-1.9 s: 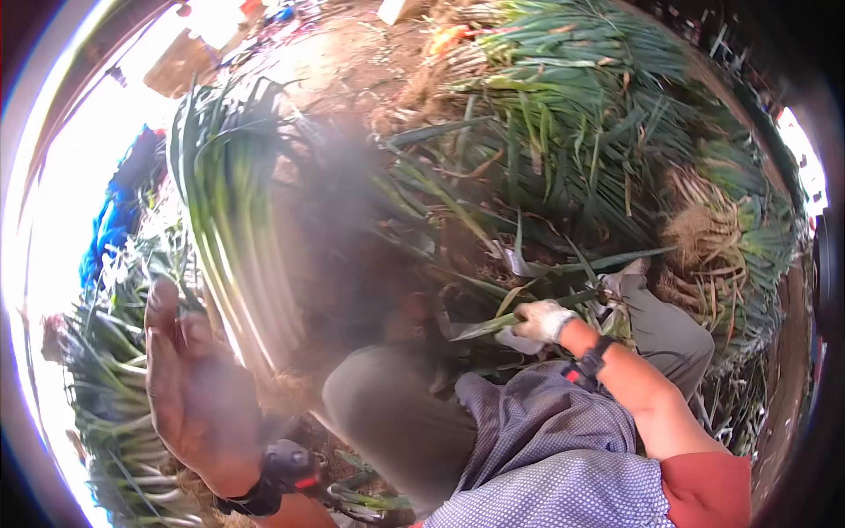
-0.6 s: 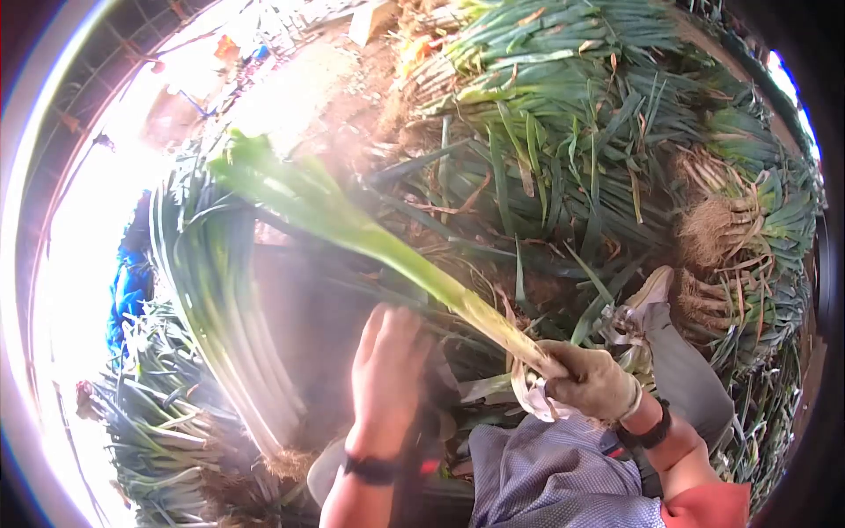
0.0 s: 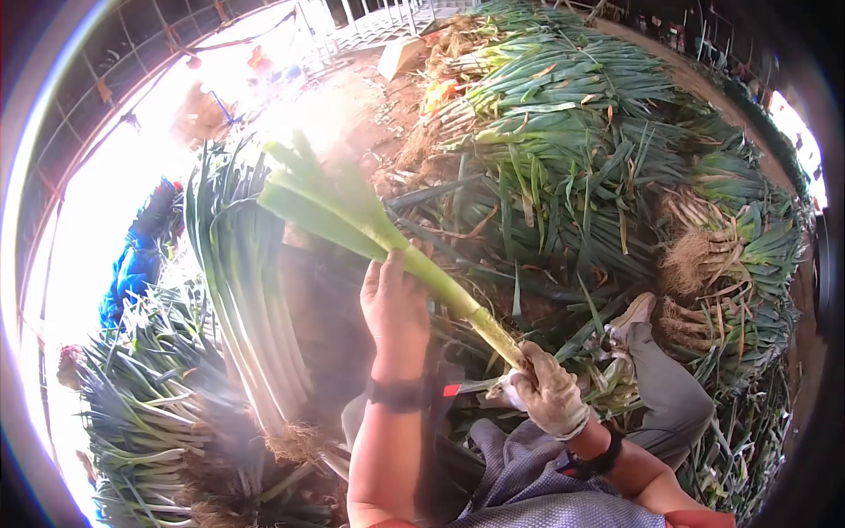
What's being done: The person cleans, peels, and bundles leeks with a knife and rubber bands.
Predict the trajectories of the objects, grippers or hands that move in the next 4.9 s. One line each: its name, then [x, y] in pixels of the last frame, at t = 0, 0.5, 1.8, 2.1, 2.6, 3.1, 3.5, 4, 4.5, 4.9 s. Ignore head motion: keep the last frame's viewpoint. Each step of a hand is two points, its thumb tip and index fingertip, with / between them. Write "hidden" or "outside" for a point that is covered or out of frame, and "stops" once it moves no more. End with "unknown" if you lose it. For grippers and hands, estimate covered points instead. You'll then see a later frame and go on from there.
leek with short trimmed leaves: [425, 271] [444, 232] [459, 256] [486, 218] [463, 236] [487, 211] [456, 219] [427, 242] [370, 258] [379, 266]
left hand: [393, 251]/[398, 244] [480, 302]/[489, 309] [560, 372]/[556, 360] [497, 296]/[494, 286] [477, 276]/[483, 285] [470, 273]/[469, 281] [455, 251]/[474, 262] [428, 261]/[444, 244] [369, 255]/[369, 240] [394, 272]/[390, 251]
right hand: [520, 377]/[527, 346] [522, 348]/[509, 357] [508, 351]/[508, 333] [522, 323]/[523, 314] [496, 360]/[513, 327] [527, 337]/[534, 313] [506, 353]/[510, 332] [496, 354]/[501, 321] [510, 378]/[501, 369] [544, 393]/[549, 388]

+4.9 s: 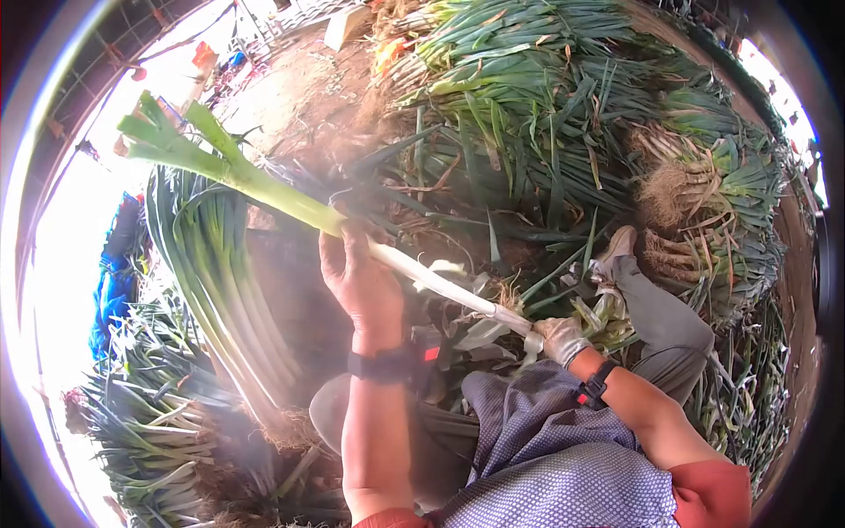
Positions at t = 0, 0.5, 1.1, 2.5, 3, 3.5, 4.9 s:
leek with short trimmed leaves: [341, 227] [334, 211] [298, 242] [295, 274] [299, 281] [297, 273] [316, 235]
left hand: [350, 225]/[344, 205] [361, 221]/[353, 191] [312, 235]/[302, 229] [234, 255]/[292, 223] [232, 265]/[265, 227] [226, 257]/[257, 222] [325, 227]/[312, 225]
right hand: [535, 338]/[540, 332] [449, 233]/[450, 204] [536, 254]/[533, 254] [549, 307]/[551, 290] [452, 299]/[446, 290] [524, 281]/[517, 266] [551, 302]/[548, 286]

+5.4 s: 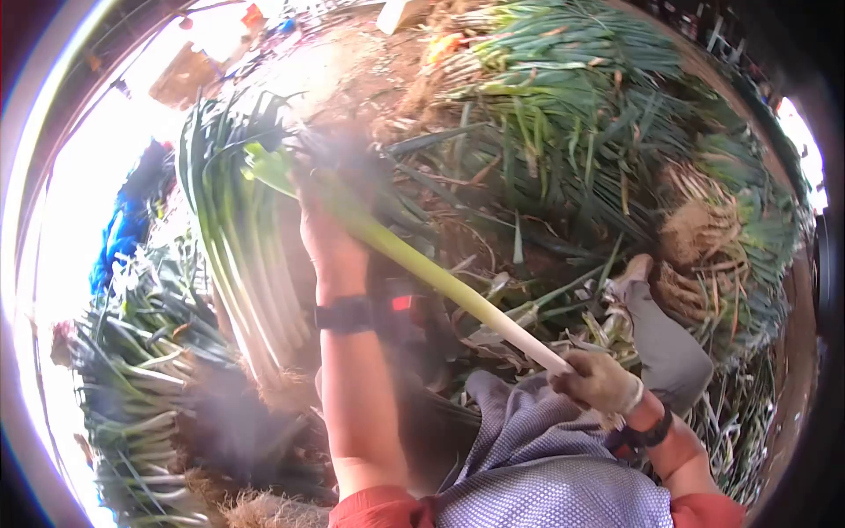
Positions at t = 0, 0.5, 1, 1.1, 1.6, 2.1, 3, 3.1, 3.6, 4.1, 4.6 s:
leek with short trimmed leaves: [416, 264] [425, 198] [158, 300] [159, 353] [109, 431] hidden hidden hidden hidden hidden hidden
leek with long pointed leaves: hidden hidden hidden hidden hidden hidden [414, 232] [424, 218] [476, 230] [508, 262] [531, 233]
left hand: [335, 167]/[348, 167] [446, 188]/[445, 196] [150, 302]/[151, 300] [142, 350]/[141, 346] [83, 439]/[87, 440] [167, 329]/[192, 281] [357, 239]/[377, 233] [358, 240]/[377, 234] [430, 229]/[435, 233] [474, 241]/[479, 251] [496, 312]/[493, 324]
right hand: [558, 379]/[554, 374] [532, 350]/[526, 345] [551, 358]/[548, 366] [542, 361]/[538, 369] [526, 368]/[526, 369] [519, 340]/[523, 340] [457, 272]/[470, 264] [455, 269]/[471, 264] [543, 302]/[544, 311] [579, 373]/[587, 378] [597, 305]/[589, 310]

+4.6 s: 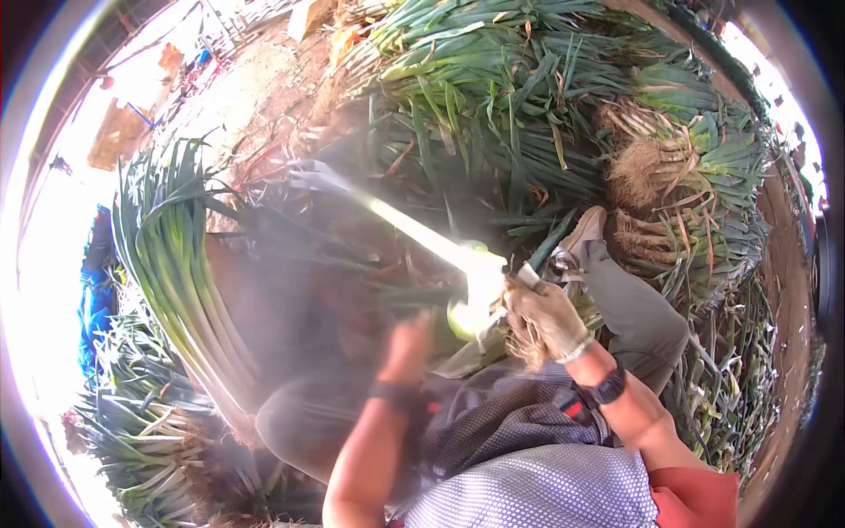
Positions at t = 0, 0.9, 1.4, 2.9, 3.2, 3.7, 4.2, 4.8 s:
leek with long pointed leaves: [422, 235] [281, 281] [299, 286] [308, 314] [307, 314] [322, 318] [285, 273] [277, 293]
left hand: [427, 314]/[430, 324] [209, 231]/[217, 242] [206, 252]/[212, 255] [210, 261]/[215, 270] [215, 262]/[222, 271] [218, 270]/[223, 267] [184, 250]/[193, 245] [164, 259]/[175, 228]
right hand: [517, 299]/[510, 305] [445, 341]/[422, 328] [572, 381]/[567, 367] [466, 401]/[460, 383] [475, 402]/[481, 408] [507, 411]/[516, 423] [512, 233]/[523, 202] [361, 240]/[372, 262]

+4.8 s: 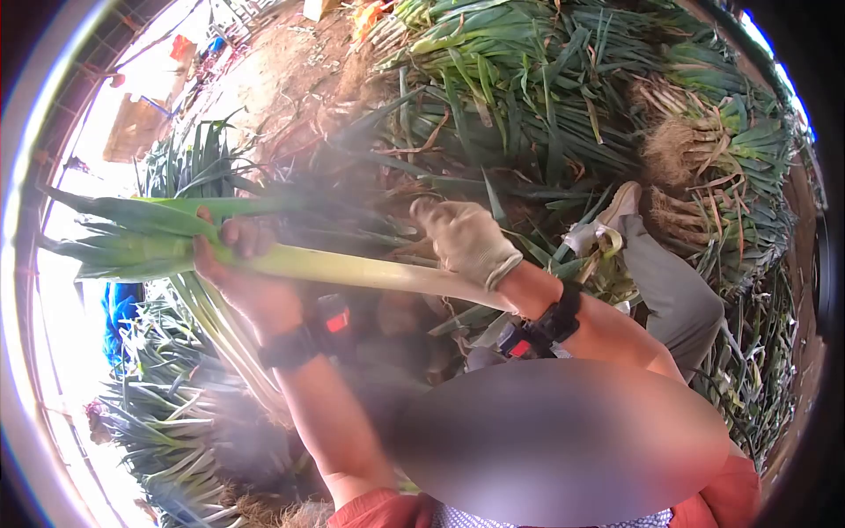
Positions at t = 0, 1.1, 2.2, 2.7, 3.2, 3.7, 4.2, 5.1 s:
leek with long pointed leaves: [323, 267] [320, 269] [468, 256] [512, 283] [569, 296] [519, 257] [310, 275] hidden
left hand: [196, 236]/[208, 203] [193, 248]/[200, 217] [453, 239]/[473, 244] [386, 240]/[416, 235] [353, 229]/[369, 236] [555, 254]/[552, 262] [377, 286]/[355, 272] [216, 435]/[211, 420]
right hand: [412, 209]/[422, 233] [580, 212]/[571, 212] [521, 320]/[512, 330] [642, 423]/[618, 423] [682, 468]/[666, 457] [609, 391]/[615, 376] [599, 385]/[598, 372] [546, 357]/[547, 349]

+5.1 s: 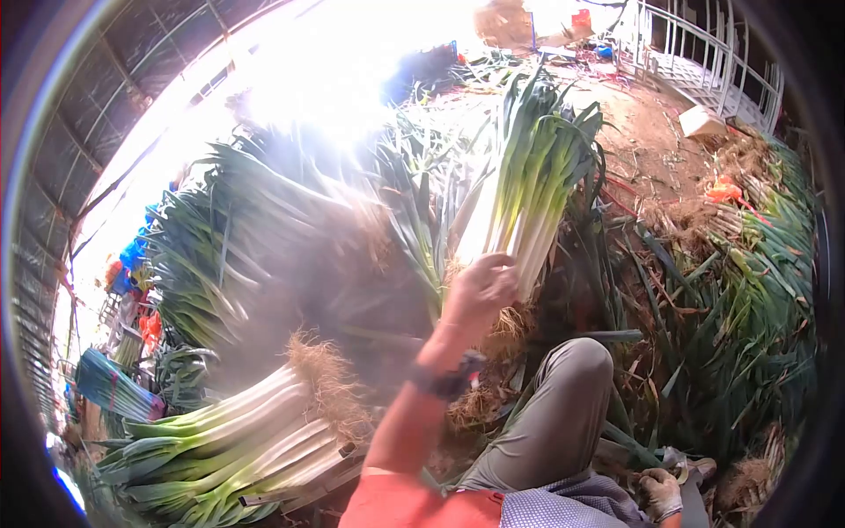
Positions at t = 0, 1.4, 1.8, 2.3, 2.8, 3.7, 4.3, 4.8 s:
leek with broad leaves and curved stem: hidden [611, 328] [687, 329] [738, 327] [703, 296] [685, 304] [687, 302] [643, 305]
left hand: [516, 274]/[514, 261] [664, 296]/[662, 296] [684, 300]/[677, 303] [744, 311]/[742, 307] [711, 283]/[706, 272] [696, 260]/[698, 241] [696, 273]/[701, 250] [646, 228]/[647, 212]
right hand: [645, 479]/[643, 478] [618, 377]/[621, 376] [687, 372]/[681, 377] [709, 427]/[722, 414] [702, 361]/[701, 363] [692, 414]/[693, 411] [686, 362]/[682, 374] [707, 445]/[705, 452]

